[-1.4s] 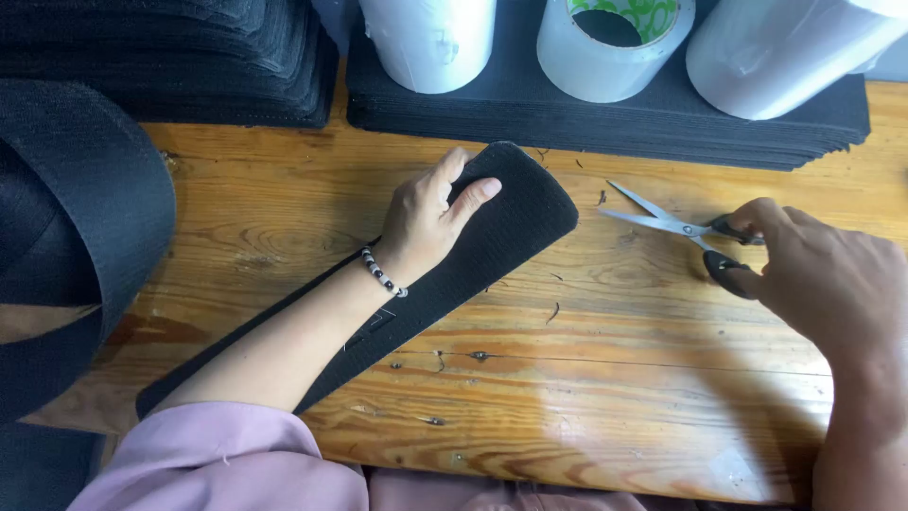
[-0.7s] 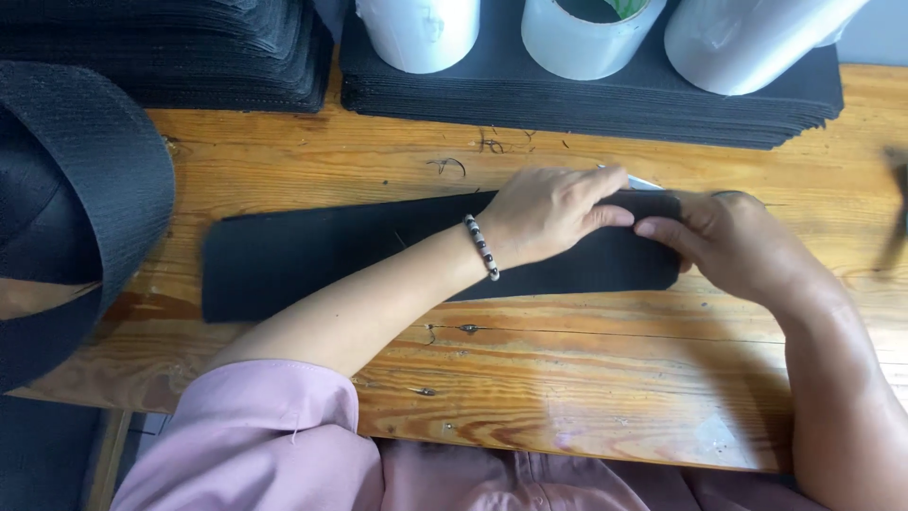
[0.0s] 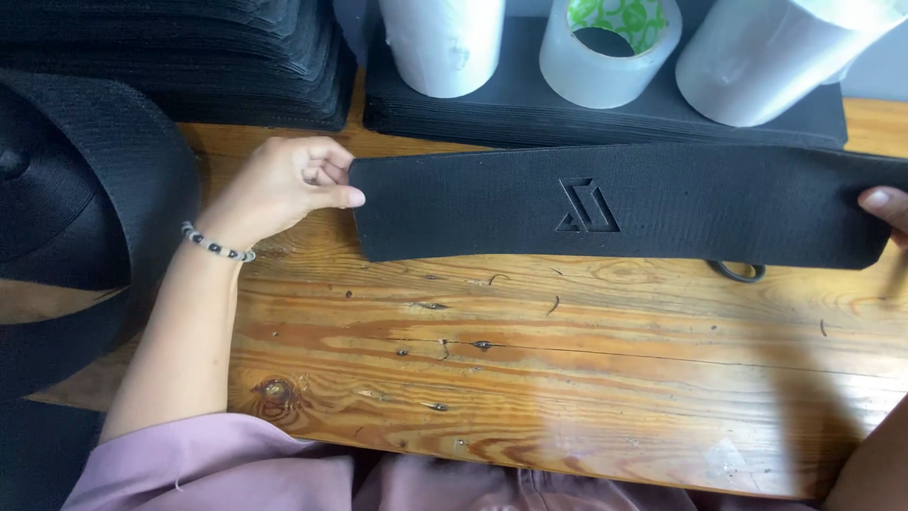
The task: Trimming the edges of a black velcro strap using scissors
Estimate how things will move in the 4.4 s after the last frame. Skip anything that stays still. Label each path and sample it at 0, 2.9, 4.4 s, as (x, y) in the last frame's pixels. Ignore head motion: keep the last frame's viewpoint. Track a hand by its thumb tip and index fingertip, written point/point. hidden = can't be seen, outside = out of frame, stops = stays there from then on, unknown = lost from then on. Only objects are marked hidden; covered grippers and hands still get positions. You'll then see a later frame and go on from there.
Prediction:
black strap with cut-out logo: (617, 206) (503, 206) (512, 206)
long plain black velcro strap: hidden (841, 247) (815, 304)
left hand: (360, 197)/(361, 178) (568, 259)/(572, 201) (609, 365)/(617, 309)
right hand: (825, 199)/(810, 178) outside outside

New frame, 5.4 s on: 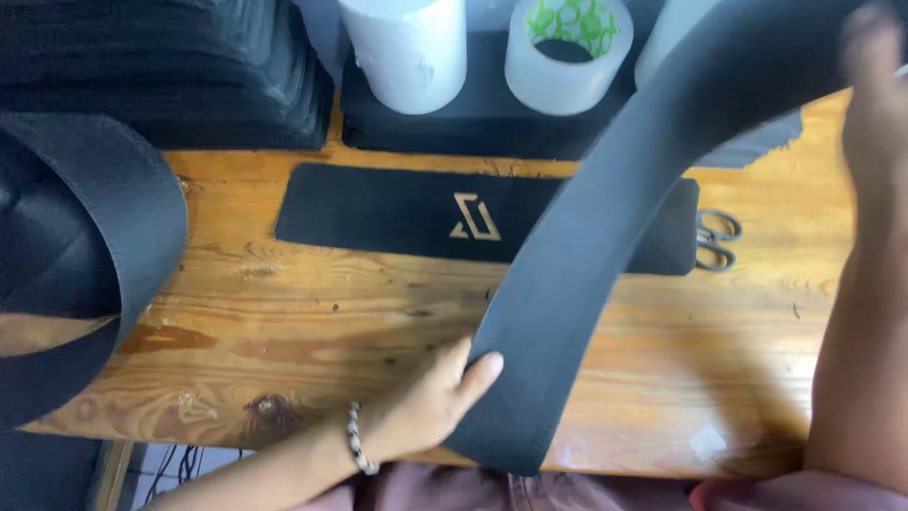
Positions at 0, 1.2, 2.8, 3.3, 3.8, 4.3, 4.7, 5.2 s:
long plain black velcro strap: (631, 177) (496, 383) (496, 392) (495, 397) (469, 382) (472, 384) stops
black-handled scissors: (708, 237) (708, 237) (782, 216) (521, 177) (543, 218) (519, 240) (513, 241) (510, 239)
left hand: (498, 364)/(504, 361) (475, 225)/(477, 207) (455, 242)/(464, 212) (452, 246)/(458, 229) (451, 235)/(454, 217) (445, 235)/(449, 218) (449, 238)/(454, 222) (451, 242)/(455, 224)

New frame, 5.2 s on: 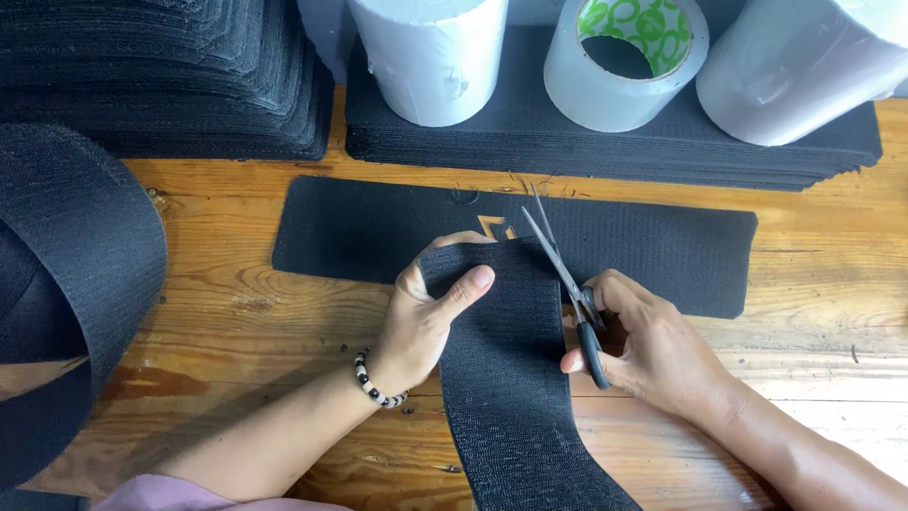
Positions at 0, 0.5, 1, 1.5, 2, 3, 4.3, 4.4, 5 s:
long plain black velcro strap: (521, 454) (521, 455) (521, 456) (521, 457) (522, 457) (519, 458) (519, 462) (520, 465) (571, 475)
black-handled scissors: (575, 292) (576, 293) (576, 292) (577, 292) (578, 293) (579, 295) (608, 279) (626, 271) (619, 266)
left hand: (486, 274)/(489, 249) (485, 273)/(489, 250) (486, 274)/(490, 251) (488, 275)/(493, 252) (488, 279)/(494, 254) (489, 280)/(493, 256) (490, 278)/(493, 254) (490, 280)/(493, 254) (501, 271)/(532, 245)
right hand: (564, 364)/(599, 331) (562, 358)/(606, 330) (562, 355)/(616, 331) (563, 353)/(619, 332) (568, 359)/(618, 331) (565, 363)/(613, 329) (588, 343)/(613, 326) (597, 332)/(614, 322) (583, 326)/(584, 317)

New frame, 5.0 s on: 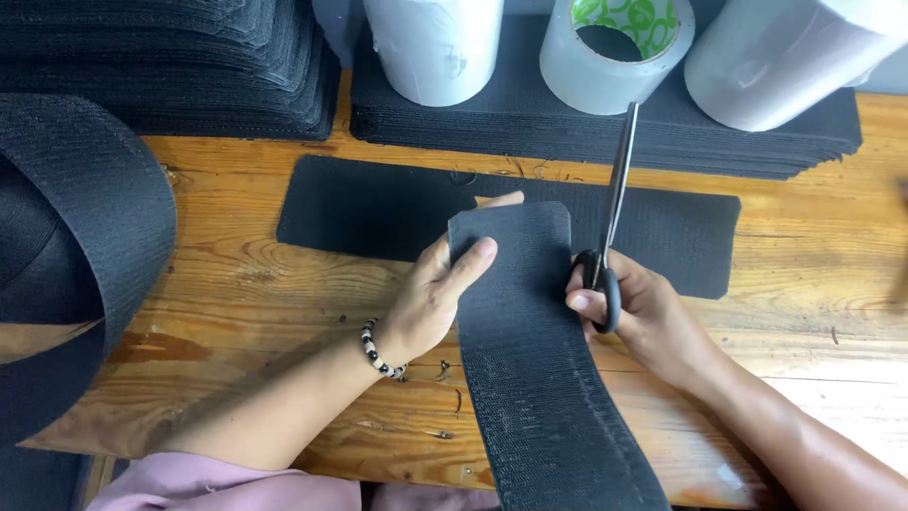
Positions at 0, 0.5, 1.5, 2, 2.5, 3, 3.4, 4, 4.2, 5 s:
long plain black velcro strap: (550, 423) (576, 432) (606, 405) (595, 417) (587, 424) (584, 419) (579, 406) stops
black-handled scissors: (606, 241) (592, 256) (669, 238) (594, 279) (581, 284) (593, 268) (586, 278) (590, 284) stops
left hand: (490, 233)/(521, 213) (492, 233)/(531, 199) (512, 209)/(508, 167) (505, 249)/(508, 204) (514, 255)/(533, 225) (511, 276)/(526, 242) (508, 277)/(524, 239) (511, 285)/(530, 247) stops
right hand: (570, 299)/(572, 291) (557, 319)/(561, 303) (595, 286)/(608, 272) (579, 345)/(593, 310) (552, 331)/(565, 306) (584, 328)/(602, 301) (587, 356)/(608, 304) (588, 359)/(622, 315) (591, 360)/(616, 314) (593, 366)/(617, 310)

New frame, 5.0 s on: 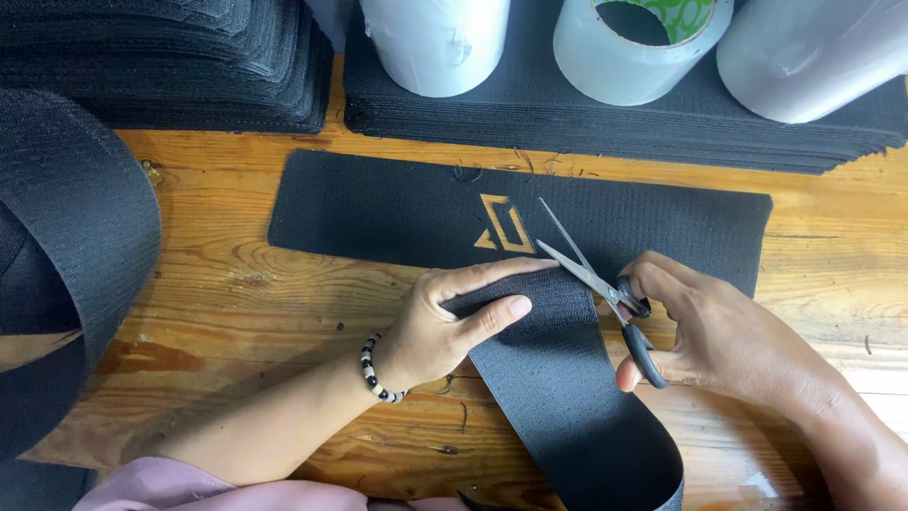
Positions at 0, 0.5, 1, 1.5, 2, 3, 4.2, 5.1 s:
long plain black velcro strap: (600, 447) (600, 448) (600, 449) (598, 450) (598, 450) (601, 453) (643, 353) (788, 251)
black-handled scissors: (610, 292) (611, 292) (611, 292) (610, 291) (609, 291) (609, 290) (764, 229) outside
left hand: (525, 307)/(546, 266) (526, 306)/(546, 266) (526, 306)/(547, 266) (525, 305)/(546, 264) (525, 306)/(546, 266) (527, 309)/(546, 266) (452, 202)/(437, 150) (610, 376)/(614, 252)
right hand: (608, 382)/(635, 321) (607, 381)/(636, 319) (606, 384)/(640, 322) (607, 383)/(644, 321) (609, 380)/(643, 322) (622, 363)/(653, 329) (793, 278)/(824, 226) (779, 273)/(803, 254)

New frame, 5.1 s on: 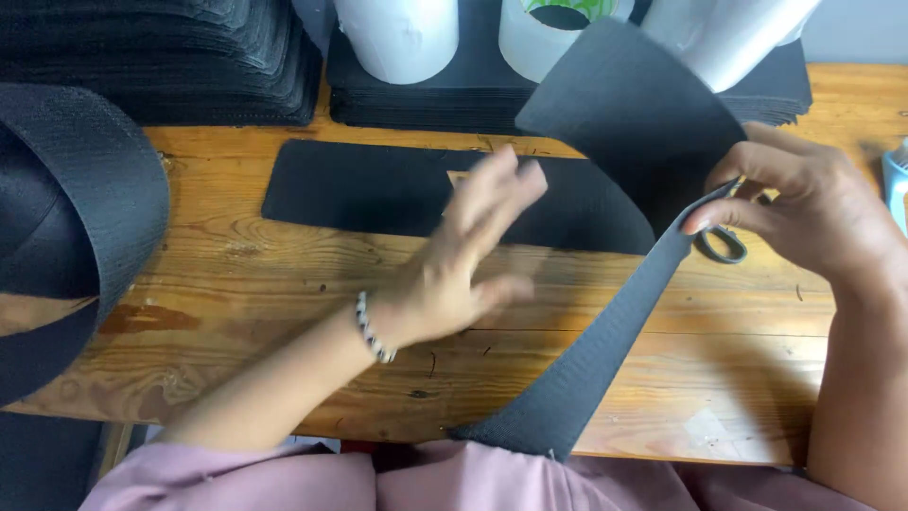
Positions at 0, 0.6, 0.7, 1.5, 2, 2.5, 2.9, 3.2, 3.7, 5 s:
long plain black velcro strap: (695, 199) (725, 184) (734, 192) (494, 247) (551, 380) (509, 370) (481, 346) (479, 338) (478, 331) (478, 315)
black-handled scissors: (717, 241) (717, 241) (717, 241) (717, 241) (717, 241) (717, 241) (673, 199) (643, 192) (580, 158) (520, 165)
left hand: (532, 290)/(523, 180) (539, 363)/(567, 340) (520, 338)/(562, 346) (378, 57)/outside (589, 226)/(649, 201) (519, 254)/(522, 235) (479, 242)/(489, 232) (478, 243)/(485, 237) (478, 243)/(485, 234) (475, 239)/(479, 228)
right hand: (690, 218)/(708, 201) (741, 175)/(765, 172) (754, 170)/(780, 166) (632, 415)/(608, 356) (602, 337)/(600, 345) (537, 309)/(568, 341) (723, 239)/(728, 202) (694, 233)/(703, 217) (642, 237)/(617, 228) (555, 320)/(563, 278)

